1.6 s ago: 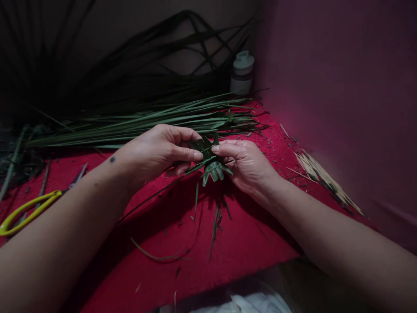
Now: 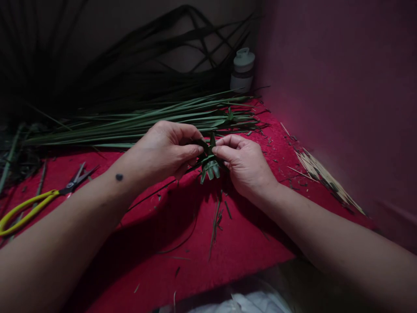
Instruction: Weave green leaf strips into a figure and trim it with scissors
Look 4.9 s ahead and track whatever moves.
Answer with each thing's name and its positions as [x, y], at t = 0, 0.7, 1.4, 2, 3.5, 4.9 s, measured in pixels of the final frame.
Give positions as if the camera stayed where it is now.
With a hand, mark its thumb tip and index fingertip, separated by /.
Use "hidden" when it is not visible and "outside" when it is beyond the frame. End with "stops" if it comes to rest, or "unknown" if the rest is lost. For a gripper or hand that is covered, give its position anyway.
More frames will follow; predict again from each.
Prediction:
left hand: [204, 152]/[209, 153] [201, 150]/[205, 151] [203, 150]/[202, 149] [188, 152]/[175, 157] [197, 153]/[182, 163] [201, 155]/[190, 164]
right hand: [215, 151]/[217, 148] [213, 149]/[215, 151] [212, 150]/[217, 152] [210, 142]/[217, 145] [208, 147]/[210, 149] [204, 150]/[205, 153]

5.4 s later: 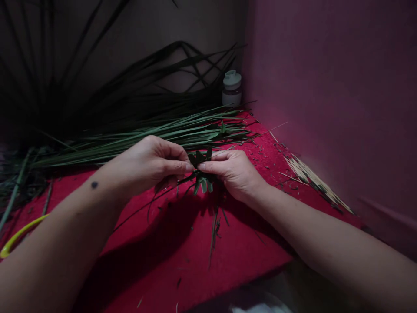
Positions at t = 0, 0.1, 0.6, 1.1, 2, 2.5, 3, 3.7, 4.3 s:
woven green leaf figure: [203, 171] [203, 170] [203, 172] [204, 173] [205, 171] [203, 173] [181, 178] [156, 199] [169, 207]
right hand: [197, 166]/[197, 165] [199, 164]/[198, 163] [198, 165]/[201, 166] [198, 165]/[197, 161] [200, 162]/[205, 162] [197, 165]/[201, 167] [172, 172]/[186, 173] [142, 194]/[157, 189] [154, 207]/[148, 187]

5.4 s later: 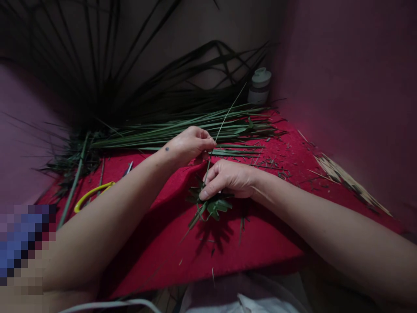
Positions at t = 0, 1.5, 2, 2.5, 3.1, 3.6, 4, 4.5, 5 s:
woven green leaf figure: [211, 203] [205, 165] [205, 166] [204, 166] [202, 166] [203, 165] [203, 166] [200, 163] [200, 163]
left hand: [218, 144]/[214, 149] [205, 171]/[208, 165] [205, 173]/[204, 168] [204, 157]/[198, 169] [203, 156]/[198, 162] [201, 156]/[196, 161] [200, 155]/[193, 163] [196, 153]/[188, 163] [197, 154]/[189, 163]
right hand: [202, 199]/[210, 196] [206, 172]/[205, 161] [207, 175]/[200, 161] [205, 174]/[199, 160] [202, 173]/[199, 157] [206, 177]/[200, 156] [208, 181]/[200, 155] [208, 164]/[204, 156] [207, 171]/[211, 164]

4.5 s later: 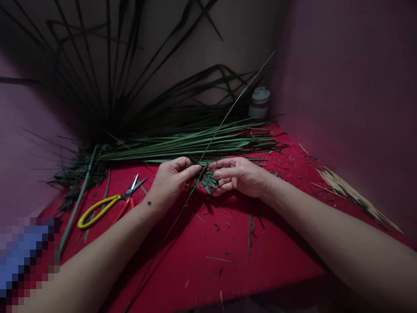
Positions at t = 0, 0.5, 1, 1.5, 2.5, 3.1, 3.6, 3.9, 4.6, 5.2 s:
woven green leaf figure: [207, 177] [207, 177] [209, 181] [210, 187] [215, 191] [215, 192] [216, 186] [216, 184] [217, 182] [215, 176]
left hand: [203, 167]/[195, 176] [205, 168]/[196, 177] [195, 154]/[203, 169] [208, 170]/[205, 176] [210, 181]/[207, 169] [210, 179]/[205, 165] [211, 178]/[205, 182] [209, 177]/[205, 179] [209, 172]/[206, 180] [210, 176]/[207, 181]
right hand: [215, 178]/[210, 170] [214, 184]/[217, 177] [211, 181]/[212, 175] [208, 183]/[212, 179] [210, 186]/[214, 185] [210, 187]/[215, 187] [211, 180]/[214, 179] [211, 178]/[215, 176] [213, 175]/[218, 175] [218, 162]/[218, 163]

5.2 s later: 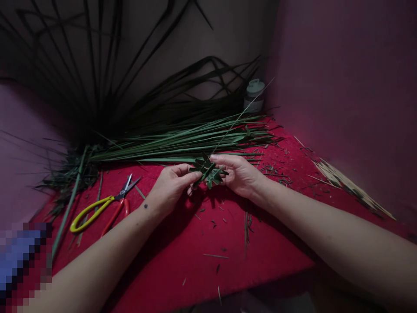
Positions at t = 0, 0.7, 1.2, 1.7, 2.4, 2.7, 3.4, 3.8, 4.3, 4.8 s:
woven green leaf figure: [209, 173] [209, 191] [211, 200] [210, 206] [206, 176] [206, 175] [204, 177] stops
left hand: [205, 173]/[201, 178] [207, 171]/[207, 171] [213, 177]/[210, 181] [215, 177]/[211, 182] [206, 172]/[199, 176] [205, 168]/[201, 175] [208, 166]/[208, 175] [209, 167]/[206, 171] [208, 169]/[201, 173] [207, 170]/[201, 174]
right hand: [211, 158]/[212, 159] [205, 187]/[208, 183] [203, 197]/[210, 193] [203, 203]/[212, 198] [205, 176]/[209, 167] [207, 183]/[207, 165] [204, 191]/[204, 167] [206, 189]/[204, 165] stops

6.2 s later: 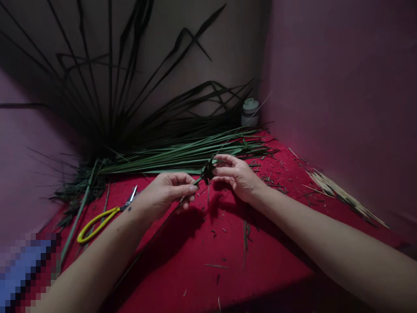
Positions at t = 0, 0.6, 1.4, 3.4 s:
scissors with yellow and red handles: [116, 212] [116, 212] [116, 212] [113, 225]
left hand: [200, 189]/[195, 191] [190, 188]/[191, 190] [197, 193]/[193, 200] [120, 233]/[115, 212]
right hand: [213, 173]/[216, 157] [222, 170]/[215, 156] [213, 170]/[218, 166] [213, 171]/[222, 169]

